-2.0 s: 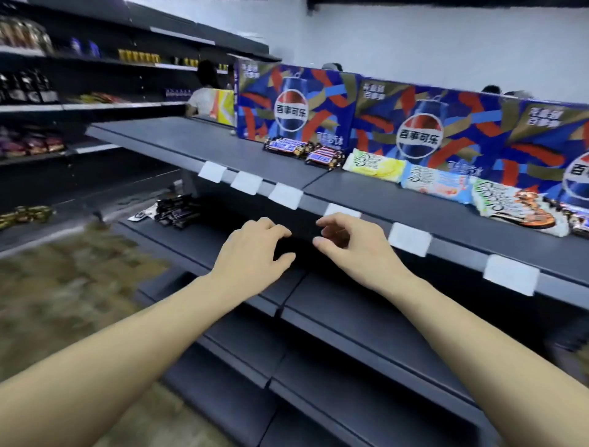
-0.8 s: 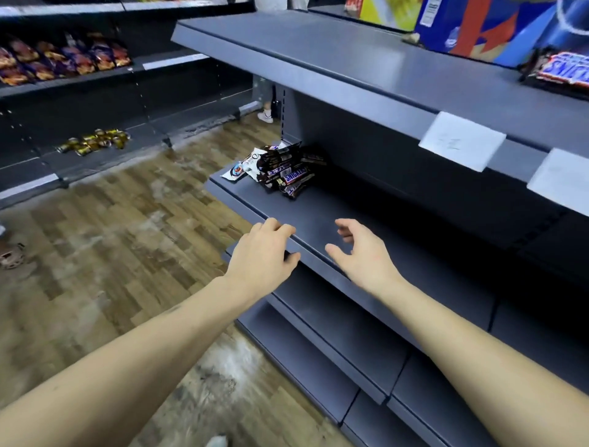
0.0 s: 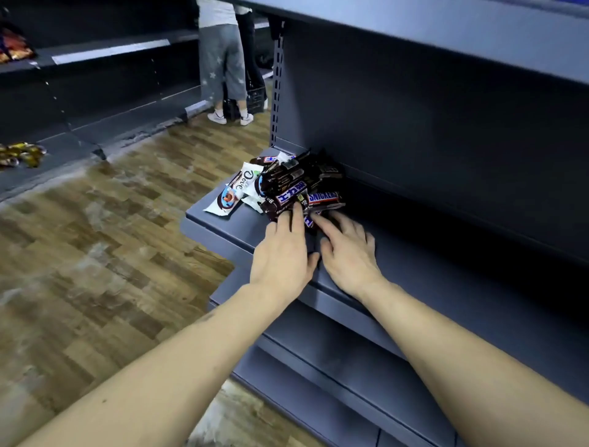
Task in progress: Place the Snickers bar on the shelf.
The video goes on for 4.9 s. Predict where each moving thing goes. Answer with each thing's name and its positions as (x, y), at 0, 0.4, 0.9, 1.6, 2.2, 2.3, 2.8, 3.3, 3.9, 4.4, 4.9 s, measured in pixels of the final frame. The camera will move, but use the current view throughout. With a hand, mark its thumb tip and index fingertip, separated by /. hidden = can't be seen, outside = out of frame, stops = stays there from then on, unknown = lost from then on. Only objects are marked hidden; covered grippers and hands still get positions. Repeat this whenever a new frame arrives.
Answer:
small Snickers bar: (306, 217) (316, 216) (320, 218) (329, 232) (326, 242) (322, 245) (321, 258) (342, 290) outside hidden hidden
long Snickers bar: (323, 198) (332, 198) (342, 207) (374, 245) (382, 256) (382, 260) (382, 263) (420, 284) hidden hidden hidden
left hand: (317, 249)/(296, 198) (316, 249)/(325, 209) (321, 251)/(314, 220) (321, 247)/(334, 208) (292, 259)/(315, 236) (294, 252)/(309, 234) (315, 268)/(322, 251) (332, 297)/(347, 258) outside unknown
right hand: (324, 239)/(313, 212) (329, 246)/(332, 220) (334, 241)/(341, 228) (364, 264)/(382, 242) (374, 270)/(382, 249) (370, 267)/(386, 257) (401, 283)/(401, 260) (418, 301)/(427, 280) outside unknown

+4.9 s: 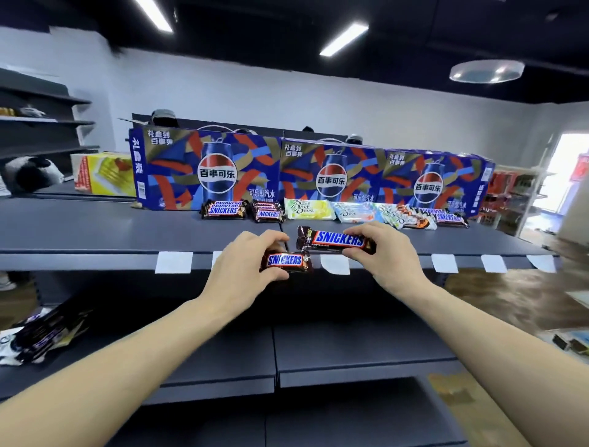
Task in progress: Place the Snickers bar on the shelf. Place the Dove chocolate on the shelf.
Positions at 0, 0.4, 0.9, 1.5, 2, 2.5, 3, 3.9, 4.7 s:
small Snickers bar: (286, 261) (266, 229) (268, 218) stops
long Snickers bar: (337, 240) (317, 217) (317, 210) (392, 210) (466, 213) (474, 218) (470, 216) (483, 221) hidden
left hand: (288, 271)/(288, 237) (266, 233)/(270, 211) (270, 223)/(272, 204) (351, 221)/(351, 211) (417, 220)/(413, 211) (435, 220)/(433, 213) (436, 220)/(433, 214) (351, 256)/(342, 238) (113, 414)/(100, 379)
right hand: (344, 250)/(345, 233) (325, 229)/(326, 215) (323, 224)/(324, 212) (385, 222)/(384, 211) (449, 225)/(448, 214) (461, 230)/(459, 220) (455, 228)/(454, 217) (371, 250)/(366, 231) (147, 391)/(137, 359)

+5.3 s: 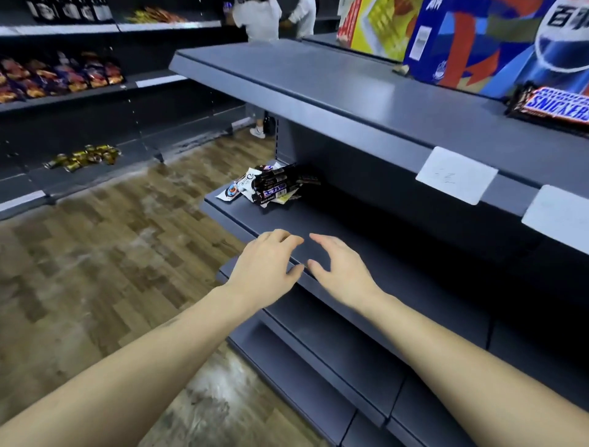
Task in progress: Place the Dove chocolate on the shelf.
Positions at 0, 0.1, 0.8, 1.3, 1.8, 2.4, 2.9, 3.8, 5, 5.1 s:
long Snickers bar: (273, 193) (273, 193) (273, 193) (275, 200) (277, 210) (297, 227) (314, 236) (303, 232) (312, 253) (314, 261)
yellow Dove chocolate bar: (286, 196) (286, 196) (286, 196) (289, 203) (297, 207) (355, 245) (368, 258) (378, 265) (371, 265) (372, 266)
left hand: (304, 261)/(302, 233) (300, 253)/(299, 228) (268, 219)/(270, 198) (267, 223)/(273, 215) (278, 236)/(278, 232) (279, 238)/(295, 224) (304, 244)/(312, 222) (305, 242)/(302, 218) (321, 251)/(328, 234) (322, 248)/(327, 246)
right hand: (309, 259)/(312, 232) (304, 254)/(307, 227) (276, 212)/(284, 193) (286, 208)/(290, 204) (304, 205)/(312, 211) (372, 257)/(369, 244) (383, 268)/(385, 259) (371, 279)/(387, 266) (366, 279)/(380, 265) (367, 281)/(381, 267)

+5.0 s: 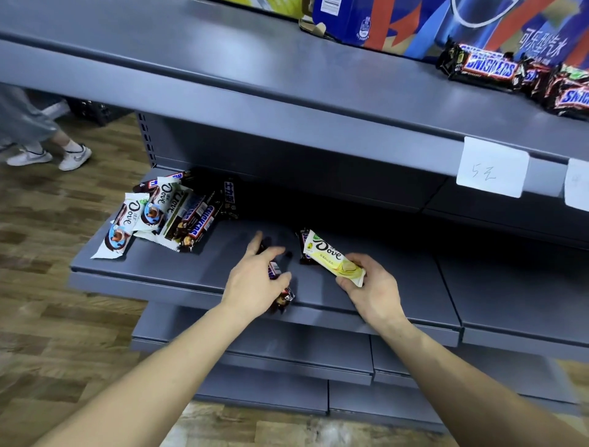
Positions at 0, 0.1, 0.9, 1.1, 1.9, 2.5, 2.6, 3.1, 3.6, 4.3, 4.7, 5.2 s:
long Snickers bar: (276, 278) (282, 286) (300, 304) (337, 340) outside outside outside outside outside outside outside outside
yellow Dove chocolate bar: (334, 259) (336, 260) (366, 291) (409, 322) outside outside outside outside outside outside outside outside
left hand: (288, 272)/(283, 247) (287, 269)/(286, 262) (304, 316)/(306, 299) (341, 357)/(343, 328) outside outside outside outside outside outside outside outside
right hand: (340, 278)/(346, 257) (343, 279)/(349, 258) (380, 311)/(383, 282) (426, 345)/(427, 310) outside outside outside outside outside outside outside outside

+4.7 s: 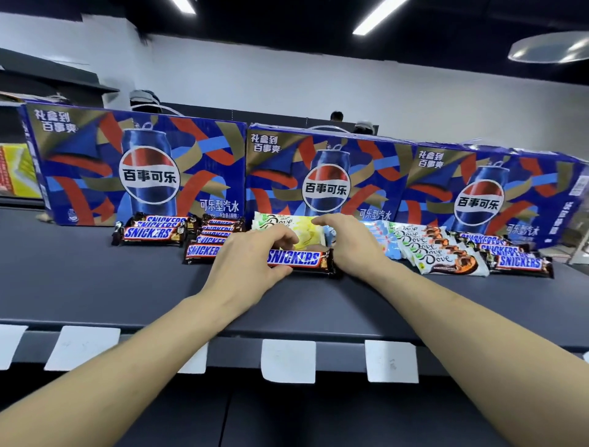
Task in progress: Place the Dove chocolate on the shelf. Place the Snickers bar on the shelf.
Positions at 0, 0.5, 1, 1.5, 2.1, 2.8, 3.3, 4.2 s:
long Snickers bar: (294, 259) (425, 278) (521, 289) (535, 277) (536, 270) (534, 274) (534, 274) hidden
left hand: (291, 269)/(295, 242) (421, 292)/(428, 264) (517, 301)/(526, 276) (535, 286)/(542, 264) (538, 280)/(538, 253) outside/(554, 283) outside/(332, 427) outside
right hand: (308, 246)/(314, 219) (434, 252)/(428, 238) (543, 269)/(530, 254) outside/(578, 251) outside/(587, 253) outside/(574, 276) outside/(410, 395) outside

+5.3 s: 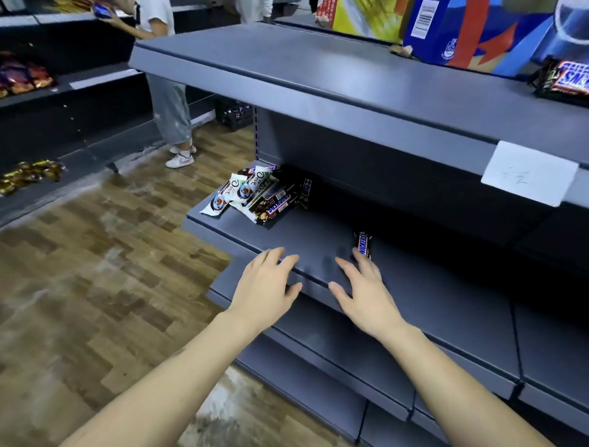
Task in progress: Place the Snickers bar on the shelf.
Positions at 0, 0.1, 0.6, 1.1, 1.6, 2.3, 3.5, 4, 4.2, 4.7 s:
small Snickers bar: (363, 244) (363, 244) (350, 237) (353, 250) (350, 254) (354, 251) (393, 305) outside outside hidden
long Snickers bar: (277, 206) (277, 206) (276, 202) (281, 205) (298, 222) (315, 246) (348, 335) hidden hidden hidden
left hand: (300, 280)/(296, 252) (297, 274)/(293, 245) (302, 255)/(286, 219) (302, 256)/(290, 225) (301, 257)/(305, 233) (291, 241)/(307, 218) (312, 327)/(323, 302) outside outside unknown
right hand: (332, 282)/(338, 256) (334, 276)/(342, 252) (341, 254)/(344, 238) (356, 264)/(366, 233) (360, 256)/(355, 240) (360, 260)/(364, 245) (397, 330)/(405, 302) outside unknown

